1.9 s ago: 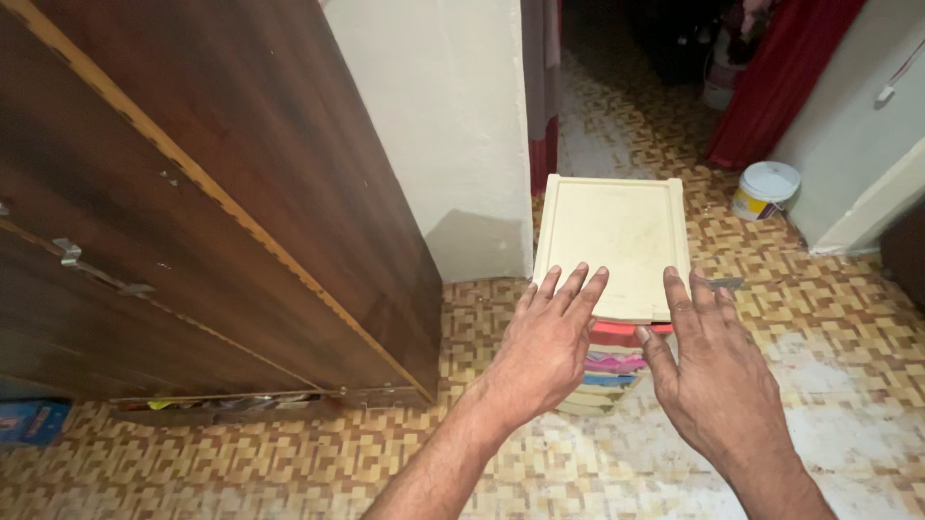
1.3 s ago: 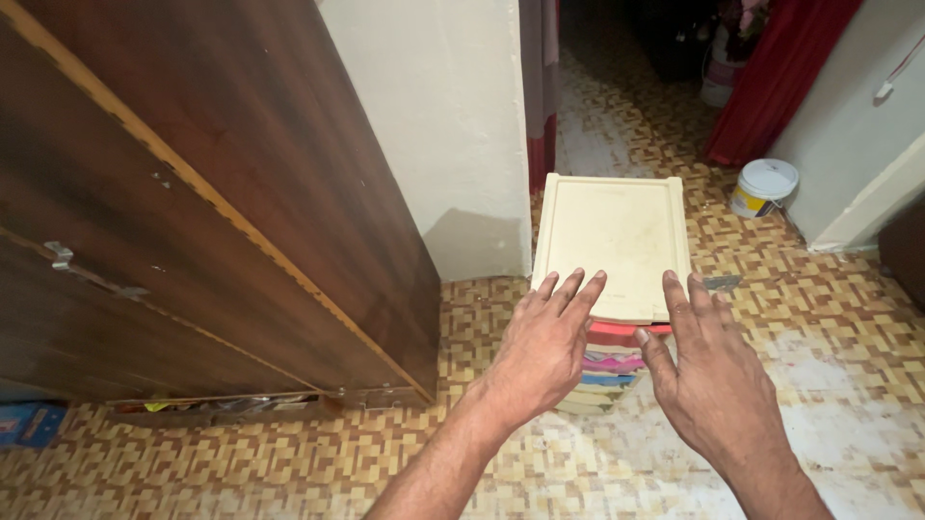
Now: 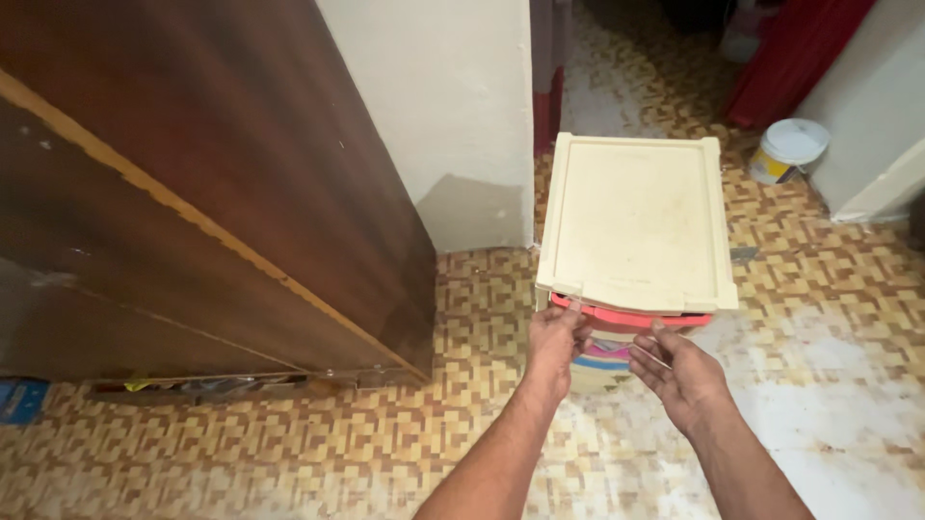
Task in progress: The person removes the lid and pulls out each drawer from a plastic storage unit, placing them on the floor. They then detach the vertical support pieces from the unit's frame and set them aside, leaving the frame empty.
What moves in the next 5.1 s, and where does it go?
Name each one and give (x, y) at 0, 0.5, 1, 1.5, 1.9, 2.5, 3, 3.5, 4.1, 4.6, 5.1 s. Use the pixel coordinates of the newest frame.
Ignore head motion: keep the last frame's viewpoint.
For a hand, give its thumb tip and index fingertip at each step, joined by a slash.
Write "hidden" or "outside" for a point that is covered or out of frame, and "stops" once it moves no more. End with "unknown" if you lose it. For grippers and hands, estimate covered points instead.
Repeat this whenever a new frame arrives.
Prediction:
red plastic drawer: (632, 318) (632, 316) (635, 323) (643, 334) (645, 360) (643, 404) (657, 423) (653, 444) (655, 450) (686, 494) outside
left hand: (576, 301)/(576, 312) (579, 295)/(562, 305) (578, 287)/(535, 263) (585, 294)/(549, 245) (580, 301)/(567, 263) (579, 306)/(572, 268) (604, 374)/(623, 359) (637, 478)/(660, 449) (635, 486)/(649, 464) outside outside
right hand: (659, 323)/(648, 335) (654, 313)/(647, 317) (638, 316)/(637, 328) (642, 335)/(634, 329) (641, 386)/(638, 379) (634, 466)/(633, 457) (641, 493)/(642, 480) outside outside outside outside

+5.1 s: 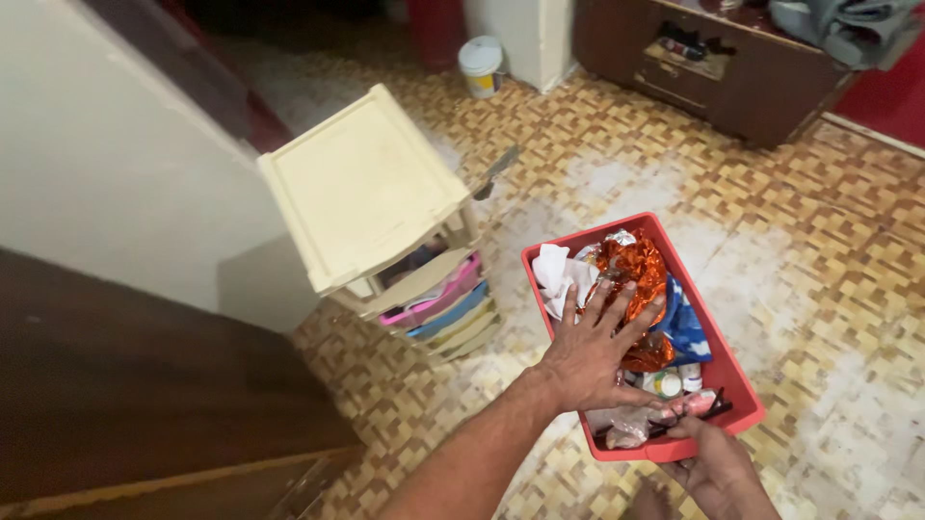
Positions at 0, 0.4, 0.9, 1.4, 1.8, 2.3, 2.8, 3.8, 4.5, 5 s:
red plastic drawer: (640, 337) (723, 330) (773, 322) (761, 309) (754, 297) (740, 295) stops
left hand: (656, 410)/(658, 301) (769, 385)/(765, 289) (802, 333)/(800, 282) (770, 311)/(769, 285) (757, 308)/(765, 286) (755, 305)/(764, 285) (714, 283)/(729, 254) (537, 316)/(539, 281) (481, 293)/(477, 265) (456, 289)/(446, 266)
right hand: (678, 424)/(675, 416) (757, 410)/(750, 403) (799, 388)/(795, 380) (777, 355)/(771, 353) (766, 341)/(761, 341) (767, 338)/(770, 340) (723, 265)/(719, 244) (542, 296)/(536, 271) (488, 274)/(489, 254) (458, 259)/(458, 249)

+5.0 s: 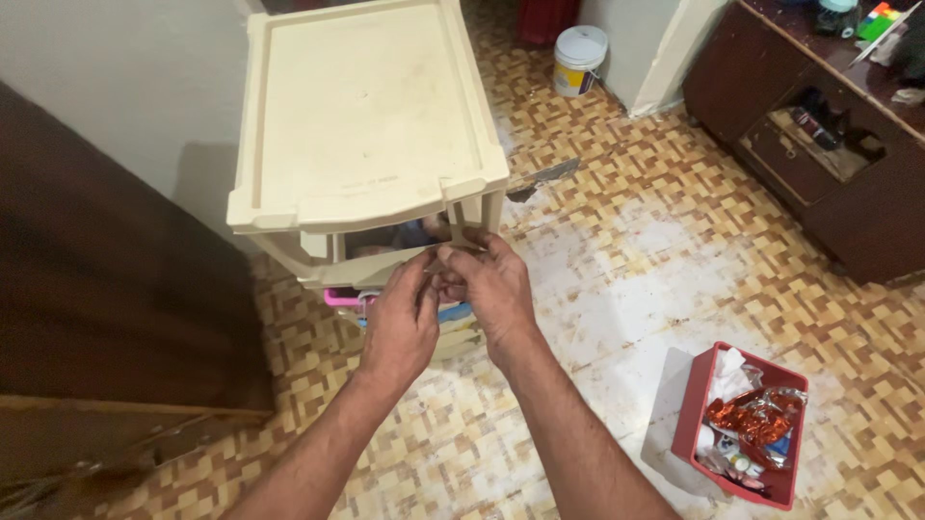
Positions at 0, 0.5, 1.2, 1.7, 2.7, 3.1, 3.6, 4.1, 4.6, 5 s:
cream plastic drawer frame: (376, 159) (376, 159) (400, 167) (404, 173) (394, 180) (398, 185) (401, 227) (405, 240) (420, 256) (435, 303)
pink plastic drawer: (351, 295) (351, 295) (351, 295) (351, 295) (351, 295) (351, 295) (351, 295) (351, 295) (441, 335) (459, 404)
blue plastic drawer: (454, 312) (454, 312) (454, 312) (454, 312) (454, 312) (454, 312) (454, 312) (454, 312) (448, 362) (446, 424)
left hand: (431, 286)/(431, 250) (417, 295)/(407, 293) (340, 243)/(293, 237) (337, 251)/(305, 235) (333, 262)/(286, 262) (343, 288)/(328, 273) (370, 311)/(349, 282) (374, 309)/(356, 291) (380, 364)/(361, 339) (388, 414)/(373, 397)
right hand: (448, 249)/(456, 234) (479, 260)/(490, 249) (477, 221)/(500, 206) (489, 215)/(506, 199) (483, 263)/(503, 221) (488, 274)/(491, 240) (470, 269)/(475, 245) (471, 268)/(492, 257) (485, 322)/(497, 300) (509, 380)/(512, 367)

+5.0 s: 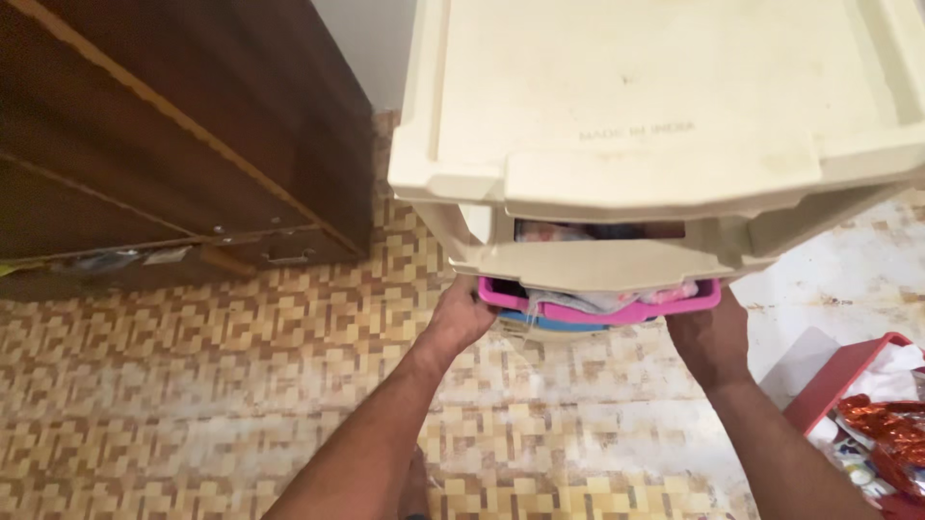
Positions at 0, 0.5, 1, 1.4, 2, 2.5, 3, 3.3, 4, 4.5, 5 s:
cream plastic drawer frame: (636, 144) (665, 189) (652, 204) (671, 239) (652, 299) stops
pink plastic drawer: (598, 299) (606, 365) (595, 364) (601, 392) (595, 410) (624, 420) (617, 458) (602, 481) outside outside outside
blue plastic drawer: (556, 324) hidden hidden hidden (588, 295) stops
left hand: (503, 289)/(486, 268) (509, 339)/(501, 326) (497, 337)/(491, 321) (499, 358)/(491, 335) (495, 408)/(459, 349) (549, 469)/(556, 409) outside/(572, 470) outside/(578, 495) outside outside outside
right hand: (664, 292)/(670, 278) (677, 359)/(694, 344) (672, 356)/(691, 344) (672, 382)/(689, 366) (688, 476)/(692, 460) (606, 447)/(608, 425) (598, 519)/(604, 505) outside outside outside outside

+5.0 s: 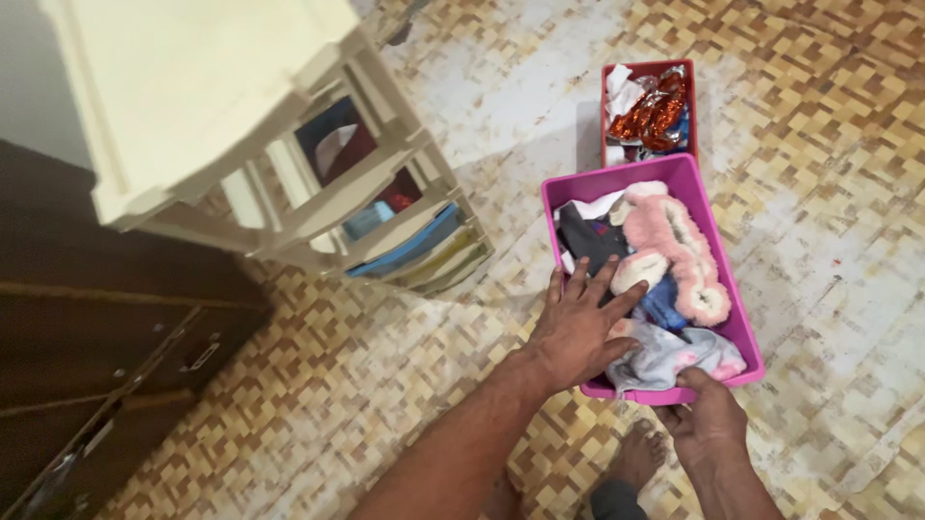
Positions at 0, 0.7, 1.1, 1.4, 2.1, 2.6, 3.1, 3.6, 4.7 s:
pink plastic drawer: (650, 277) (806, 222) (811, 212) (798, 211) (808, 158) (623, 236) stops
blue plastic drawer: (402, 238) (402, 238) (402, 238) (402, 238) (402, 238) (402, 238) (402, 238) (402, 238) (458, 281)
left hand: (636, 346)/(643, 284) (749, 263)/(758, 214) (733, 259)/(742, 220) (718, 263)/(726, 227) (693, 270)/(705, 238) (683, 275)/(690, 242) (589, 278)/(589, 248) (440, 283)/(421, 262) (430, 269)/(410, 231)
right hand: (683, 371)/(682, 369) (782, 320)/(784, 320) (794, 297)/(789, 297) (780, 292)/(776, 287) (783, 234)/(783, 220) (710, 246)/(713, 218) (599, 257)/(594, 238) (459, 257)/(454, 257) (484, 323)/(493, 317)

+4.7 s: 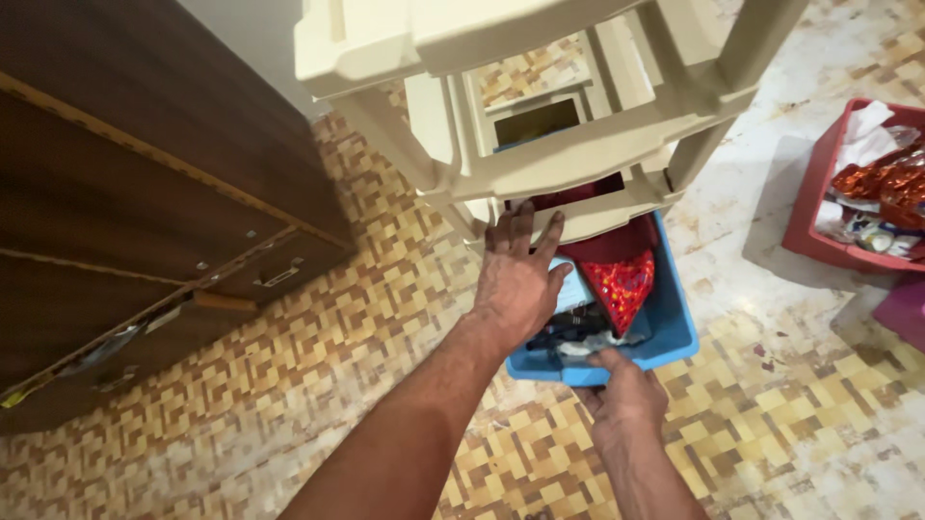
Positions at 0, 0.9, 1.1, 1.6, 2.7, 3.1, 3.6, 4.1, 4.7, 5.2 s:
blue plastic drawer: (600, 296) (636, 368) (645, 384) (739, 365) outside outside outside outside hidden hidden
left hand: (568, 270)/(558, 215) (597, 284)/(567, 216) (602, 289)/(573, 219) (676, 359)/(677, 291) outside outside outside (912, 422)/(915, 378) (730, 376)/(727, 334) (589, 325)/(569, 296)
right hand: (603, 353)/(613, 348) (659, 474)/(662, 464) (668, 515)/(669, 490) (751, 494)/(751, 484) outside outside outside outside (750, 337)/(752, 325) (604, 297)/(601, 286)

